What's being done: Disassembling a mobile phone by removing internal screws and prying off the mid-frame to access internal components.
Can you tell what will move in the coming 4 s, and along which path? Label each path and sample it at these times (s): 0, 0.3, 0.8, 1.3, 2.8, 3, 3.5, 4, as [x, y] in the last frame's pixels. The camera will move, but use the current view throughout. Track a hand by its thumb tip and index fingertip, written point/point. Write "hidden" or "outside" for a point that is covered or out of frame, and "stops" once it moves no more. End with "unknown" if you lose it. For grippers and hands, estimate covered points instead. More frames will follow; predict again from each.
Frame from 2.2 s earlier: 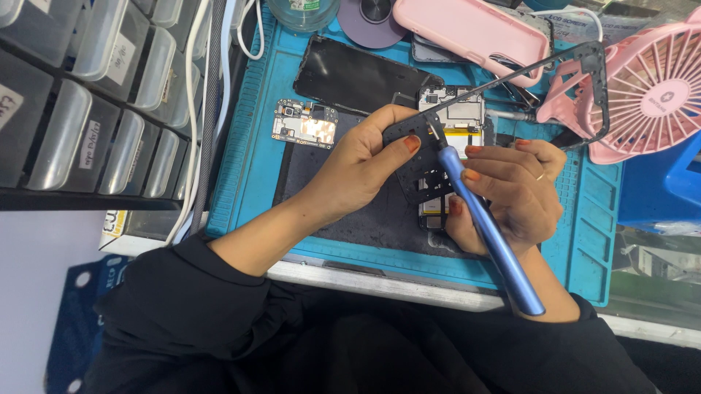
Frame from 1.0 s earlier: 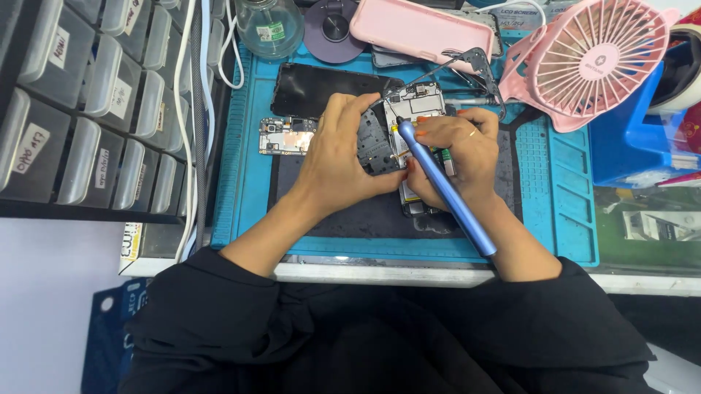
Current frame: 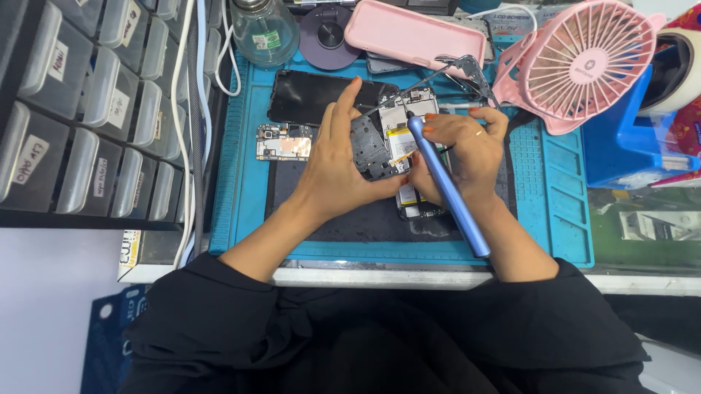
black plastic phone mid-frame: [423, 118] [423, 119] [426, 119] [427, 145] [430, 126] stops
blue pen-shaped rotary tool: [448, 186] [446, 190] [448, 189] [478, 179] [473, 183] stops
left hand: [406, 181]/[355, 81] [407, 180]/[355, 82] [407, 181]/[360, 83] [403, 190]/[383, 113] [403, 175]/[377, 79] [405, 176]/[380, 83] stops
right hand: [409, 151]/[425, 140] [407, 156]/[421, 146] [408, 156]/[423, 146] [441, 136]/[459, 123] [434, 135]/[455, 136] [434, 132]/[454, 133] [436, 133]/[455, 133] [439, 135]/[456, 135]

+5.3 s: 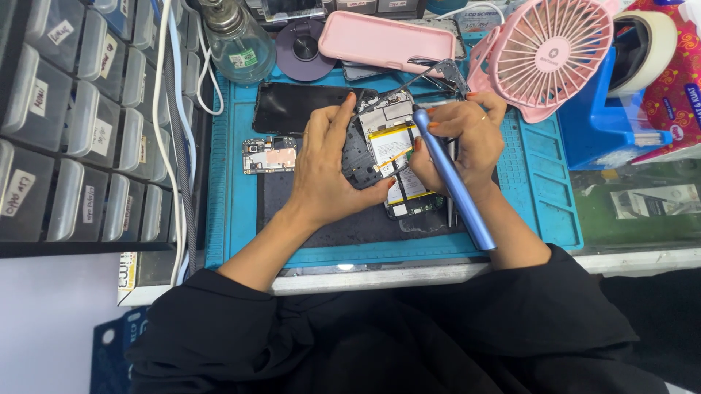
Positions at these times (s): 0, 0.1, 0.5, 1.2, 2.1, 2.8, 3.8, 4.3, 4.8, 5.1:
black plastic phone mid-frame: [402, 127] [402, 127] [402, 127] [403, 149] stops
blue pen-shaped rotary tool: [452, 178] [452, 179] [453, 181] [460, 162] [456, 160] [456, 160] stops
left hand: [389, 180]/[350, 92] [389, 181]/[351, 93] [388, 179]/[349, 92] [376, 194]/[366, 119] [377, 194]/[366, 121] stops
right hand: [413, 133]/[432, 134] [413, 134]/[432, 134] [409, 139]/[429, 139] [418, 121]/[433, 111] [417, 119]/[432, 107] [417, 118]/[431, 107] stops

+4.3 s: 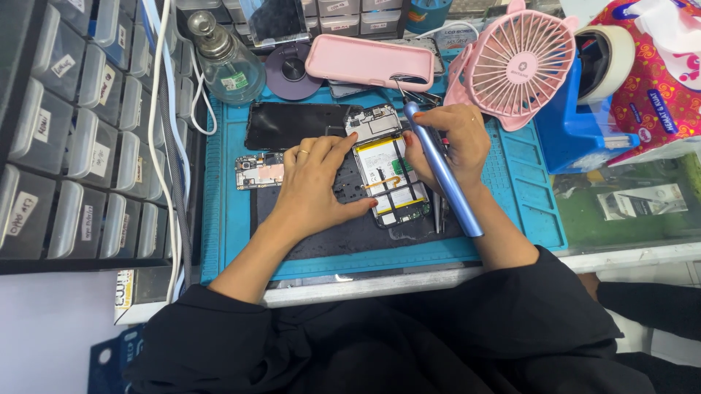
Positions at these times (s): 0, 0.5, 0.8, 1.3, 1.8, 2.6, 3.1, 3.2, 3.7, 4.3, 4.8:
black plastic phone mid-frame: [390, 161] [390, 161] [391, 162] [389, 164] [390, 166] [395, 141] [389, 135] stops
blue pen-shaped rotary tool: [442, 169] [443, 167] [445, 167] [460, 169] [456, 165] [457, 179] [435, 184] [434, 182] [435, 184] stops
left hand: [368, 203]/[354, 139] [368, 203]/[354, 140] [371, 205]/[354, 140] [371, 205]/[355, 142] [371, 205]/[355, 142] [375, 203]/[346, 132] [376, 200]/[342, 127] stops
right hand: [402, 129]/[414, 119] [404, 127]/[416, 118] [405, 128]/[416, 118] [427, 152]/[505, 140] [425, 143]/[426, 118] [419, 146]/[433, 120] [391, 149]/[403, 139] stops

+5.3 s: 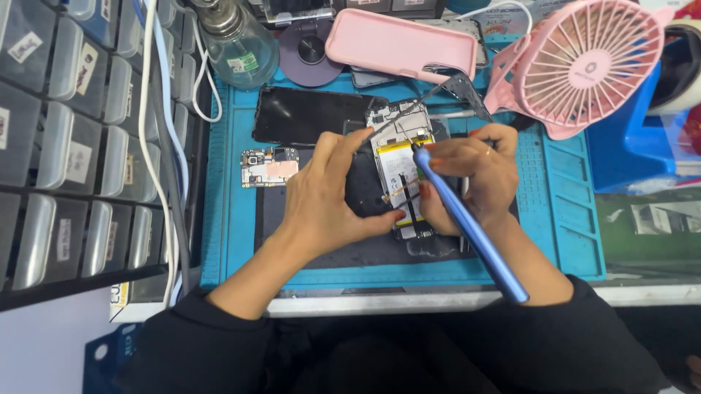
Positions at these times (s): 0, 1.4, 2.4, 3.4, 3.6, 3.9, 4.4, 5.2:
black plastic phone mid-frame: [417, 146] [415, 153] [414, 154] [399, 169] [399, 169] [395, 166] stops
blue pen-shaped rotary tool: [470, 224] [459, 226] [461, 228] [514, 200] [614, 160] [614, 139] [613, 165] [601, 135]
pink desk fan: [585, 71] [585, 71] [585, 71] [585, 71] [579, 76] [573, 104] [566, 115] [560, 102]
left hand: [394, 221]/[369, 129] [397, 226]/[365, 140] [399, 228]/[366, 143] [355, 163]/[365, 154] stops
right hand: [412, 186]/[430, 170] [415, 186]/[428, 177] [415, 189]/[426, 179] [516, 121]/[542, 121] [594, 83]/[607, 77] [578, 91]/[610, 72] [591, 100]/[612, 74] [590, 78]/[625, 70]

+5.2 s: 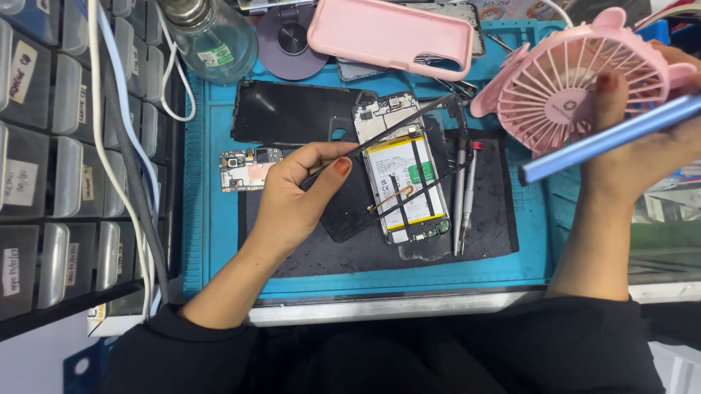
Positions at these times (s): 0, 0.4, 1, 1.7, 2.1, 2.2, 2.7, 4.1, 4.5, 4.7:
black plastic phone mid-frame: [391, 164] [389, 165] [395, 172] [399, 156] [402, 157] [402, 157] [408, 156] stops
blue pen-shaped rotary tool: [619, 136] [615, 131] [624, 185] [467, 242] [466, 231] [465, 231] [463, 235] stops
left hand: [344, 162]/[356, 149] [345, 162]/[355, 149] [349, 163]/[364, 155] [368, 175]/[365, 144] [374, 176]/[380, 163] [376, 176]/[381, 164] [377, 176]/[381, 170] stops
right hand: [613, 72]/[652, 62] [600, 72]/[647, 57] [694, 100]/[681, 105] [402, 201]/[417, 171] [398, 191]/[418, 181] [398, 191]/[416, 184] [395, 190]/[413, 185] [393, 192]/[409, 188] [388, 198]/[404, 193] [392, 193]/[409, 189]

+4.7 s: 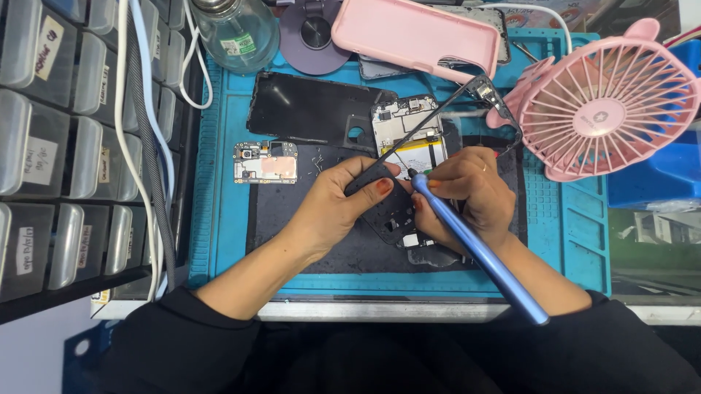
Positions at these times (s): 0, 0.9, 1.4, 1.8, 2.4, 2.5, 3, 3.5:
black plastic phone mid-frame: [434, 156] [430, 169] [429, 170] [429, 170] [437, 168] stops
blue pen-shaped rotary tool: [478, 247] [482, 246] [482, 250] [482, 250] [506, 254] [501, 255] stops
left hand: [394, 176]/[398, 173] [380, 158]/[394, 182] [375, 154]/[397, 182] [375, 154]/[395, 180] [379, 172]/[399, 158] [376, 174]/[399, 163] [376, 171]/[401, 167] [378, 171]/[403, 168]
right hand: [410, 196]/[428, 193] [419, 192]/[434, 188] [414, 199]/[433, 194] [413, 200]/[431, 195] [432, 202]/[458, 193] [427, 203]/[451, 198] [428, 204]/[444, 197] [424, 207]/[441, 202]

